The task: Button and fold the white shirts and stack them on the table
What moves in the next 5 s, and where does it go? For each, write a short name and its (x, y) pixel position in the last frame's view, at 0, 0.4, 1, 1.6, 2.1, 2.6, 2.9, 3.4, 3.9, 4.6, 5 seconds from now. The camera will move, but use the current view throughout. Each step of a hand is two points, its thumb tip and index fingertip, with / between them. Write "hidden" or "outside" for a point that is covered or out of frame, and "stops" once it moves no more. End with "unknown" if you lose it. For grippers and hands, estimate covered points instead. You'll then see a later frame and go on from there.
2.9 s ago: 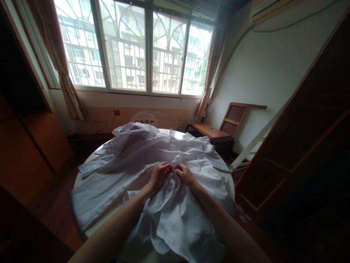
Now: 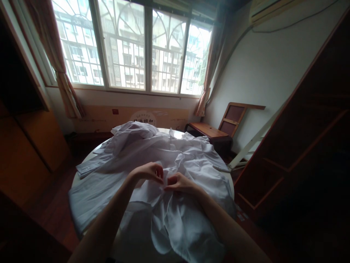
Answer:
left hand: (163, 184)/(162, 180) (162, 186)/(163, 186) (167, 183)/(167, 184) (173, 180)/(170, 179) (173, 178)/(171, 178) (175, 180)/(172, 179) (174, 180)/(171, 179) stops
right hand: (165, 190)/(171, 191) (173, 202)/(170, 190) (170, 190)/(171, 186) (171, 176)/(173, 173) (174, 178)/(172, 173) (175, 180)/(174, 175) (175, 179)/(173, 174) (176, 177)/(174, 174) (176, 179)/(174, 176) stops

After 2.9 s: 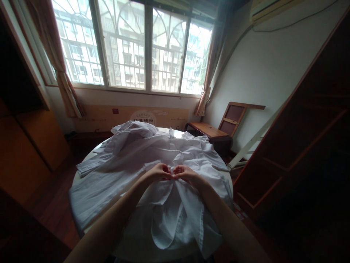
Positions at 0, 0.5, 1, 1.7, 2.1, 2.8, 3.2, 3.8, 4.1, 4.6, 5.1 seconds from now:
left hand: (173, 178)/(170, 178) (172, 178)/(169, 178) (171, 179)/(169, 179) (172, 179)/(170, 178) (171, 178)/(170, 178) (172, 178)/(169, 177) (172, 178)/(169, 177) (173, 181)/(168, 179) (171, 184)/(168, 181) stops
right hand: (174, 177)/(172, 173) (175, 176)/(174, 173) (175, 178)/(173, 174) (174, 179)/(173, 175) (172, 178)/(174, 174) (173, 177)/(176, 175) (174, 178)/(177, 176) (174, 180)/(176, 178) (171, 182)/(174, 179) (173, 182)/(172, 183) (174, 182)/(172, 182)

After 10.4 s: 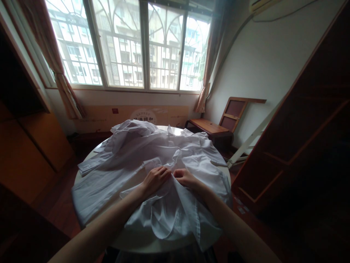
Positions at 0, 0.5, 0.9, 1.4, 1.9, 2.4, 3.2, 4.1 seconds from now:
right hand: (171, 180)/(173, 181) (170, 177)/(169, 174) (170, 177)/(170, 176) (172, 178)/(172, 176) (171, 178)/(171, 177) (172, 178)/(169, 178) (173, 179)/(171, 179) (173, 178)/(171, 174)

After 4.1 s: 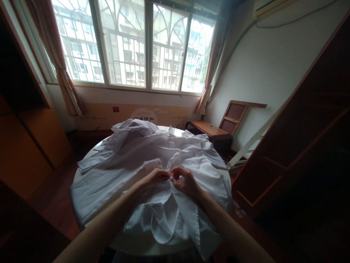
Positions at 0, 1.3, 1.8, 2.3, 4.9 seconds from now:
white button-up shirt: (166, 186) (166, 185) (164, 181) (170, 190) (185, 175)
left hand: (169, 179)/(170, 182) (167, 175)/(169, 177) (131, 150)/(124, 147) (168, 175)/(174, 174) (119, 149)/(121, 148)
right hand: (174, 179)/(172, 176) (174, 180)/(172, 181) (174, 189)/(174, 188) (187, 161)/(188, 158) (233, 143)/(228, 144)

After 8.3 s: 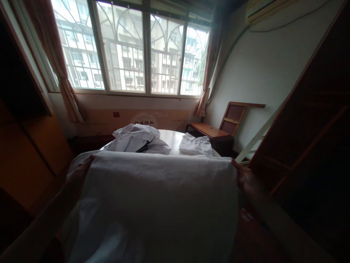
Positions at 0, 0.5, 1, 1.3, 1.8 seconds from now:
white button-up shirt: (161, 205) (160, 208) (159, 207) (161, 207) (165, 189)
left hand: (96, 155)/(101, 161) (87, 173)/(78, 189) unknown
right hand: (228, 161)/(230, 165) (225, 171)/(227, 169) (194, 169)/(196, 170) (198, 173)/(197, 171) (197, 144)/(194, 145)

